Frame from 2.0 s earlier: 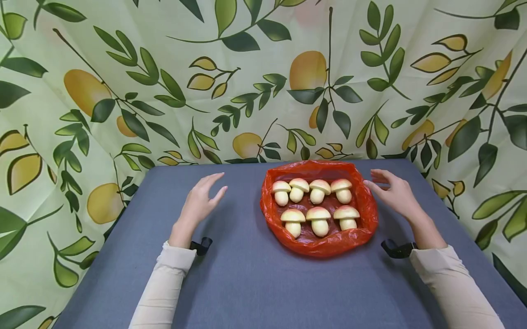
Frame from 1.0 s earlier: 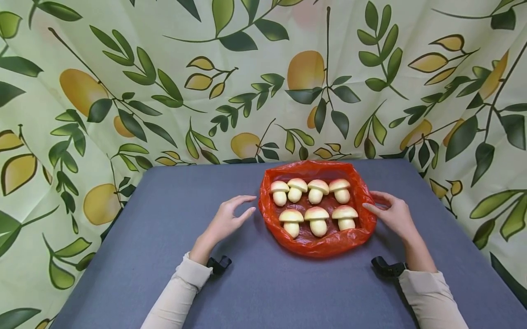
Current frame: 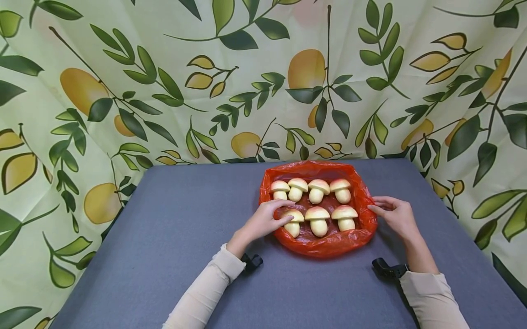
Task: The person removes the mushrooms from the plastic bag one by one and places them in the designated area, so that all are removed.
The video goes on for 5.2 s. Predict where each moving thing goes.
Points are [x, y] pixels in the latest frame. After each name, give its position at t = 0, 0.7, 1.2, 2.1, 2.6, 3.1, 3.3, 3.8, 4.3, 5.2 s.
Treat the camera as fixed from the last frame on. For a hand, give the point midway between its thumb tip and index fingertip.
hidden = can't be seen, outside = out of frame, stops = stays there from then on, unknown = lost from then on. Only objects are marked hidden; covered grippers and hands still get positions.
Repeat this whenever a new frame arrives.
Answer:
cream mushroom with reddish cap: [292, 221] [292, 221] [292, 221] [292, 214] [285, 208] [274, 202] [268, 200] [255, 199] [247, 197] [245, 192]
left hand: [296, 213] [301, 218] [300, 217] [298, 209] [290, 203] [277, 196] [272, 194] [257, 193] [249, 190] [248, 187]

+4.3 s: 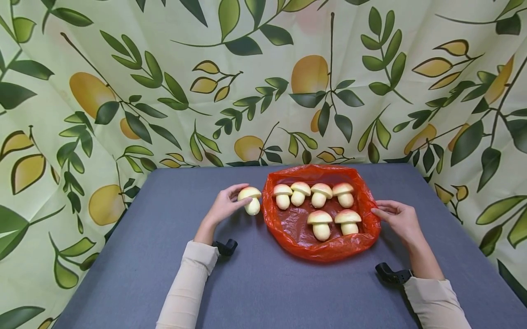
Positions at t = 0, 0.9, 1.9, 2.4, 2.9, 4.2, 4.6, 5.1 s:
left hand: [252, 193] [251, 190] [246, 190] [240, 186] [246, 182] [296, 203] [315, 215] [324, 217]

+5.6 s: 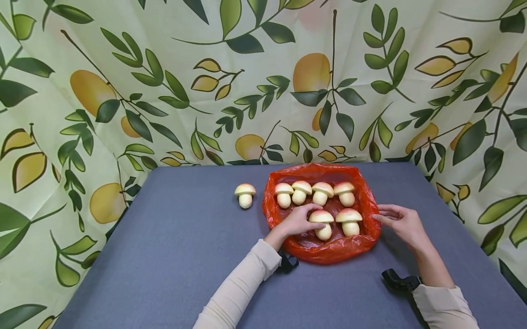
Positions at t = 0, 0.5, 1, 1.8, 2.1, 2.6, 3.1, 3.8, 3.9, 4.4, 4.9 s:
cream mushroom with reddish cap: [322, 223] [322, 223] [316, 219] [299, 211] [291, 209] [273, 208] [257, 204] [235, 198] [232, 199] [226, 200] [222, 200]
left hand: [328, 219] [328, 218] [322, 213] [303, 206] [295, 205] [277, 202] [259, 200] [236, 193] [233, 194] [226, 194] [223, 194]

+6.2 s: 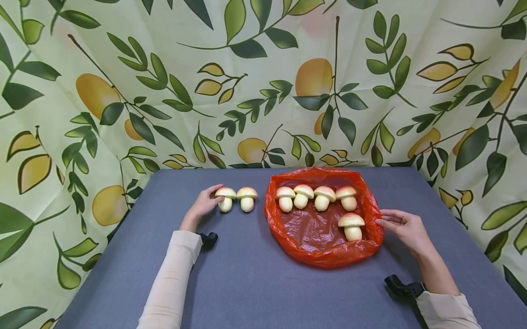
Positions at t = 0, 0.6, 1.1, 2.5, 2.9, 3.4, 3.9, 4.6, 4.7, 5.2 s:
left hand: [224, 192] [222, 191] [219, 188] [253, 194] [267, 198] [286, 204] [300, 208] [323, 213] [327, 215] [343, 219]

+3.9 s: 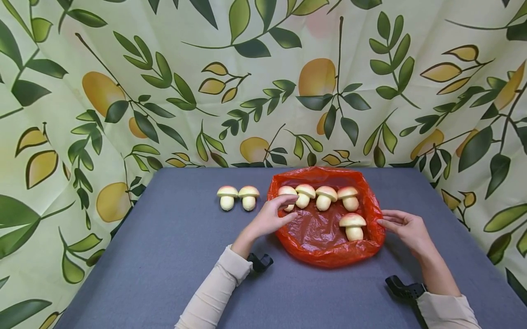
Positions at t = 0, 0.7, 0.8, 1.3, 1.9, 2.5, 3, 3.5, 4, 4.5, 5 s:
cream mushroom with reddish cap: [353, 226] [353, 226] [353, 226] [353, 226] [353, 226] [353, 225] [353, 225] [352, 223] [352, 221] [349, 219] [335, 218]
left hand: [301, 208] [324, 213] [328, 214] [344, 219] [356, 219] [358, 219] [359, 221] [357, 218] [356, 214] [354, 212] [337, 212]

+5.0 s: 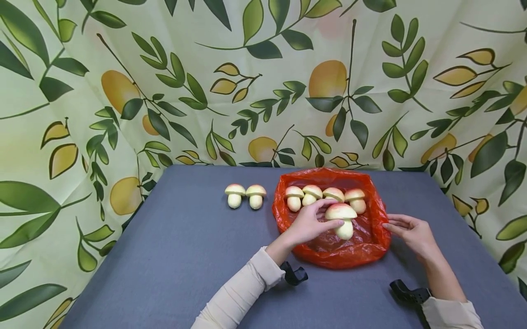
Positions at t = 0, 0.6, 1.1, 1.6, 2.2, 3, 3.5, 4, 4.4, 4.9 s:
cream mushroom with reddish cap: [342, 219] [319, 220] [300, 216] [279, 213] [256, 211] [235, 206] [223, 204] [216, 201] [213, 198] [213, 194]
left hand: [344, 213] [321, 214] [301, 210] [279, 208] [256, 207] [233, 201] [222, 199] [215, 196] [212, 194] [211, 191]

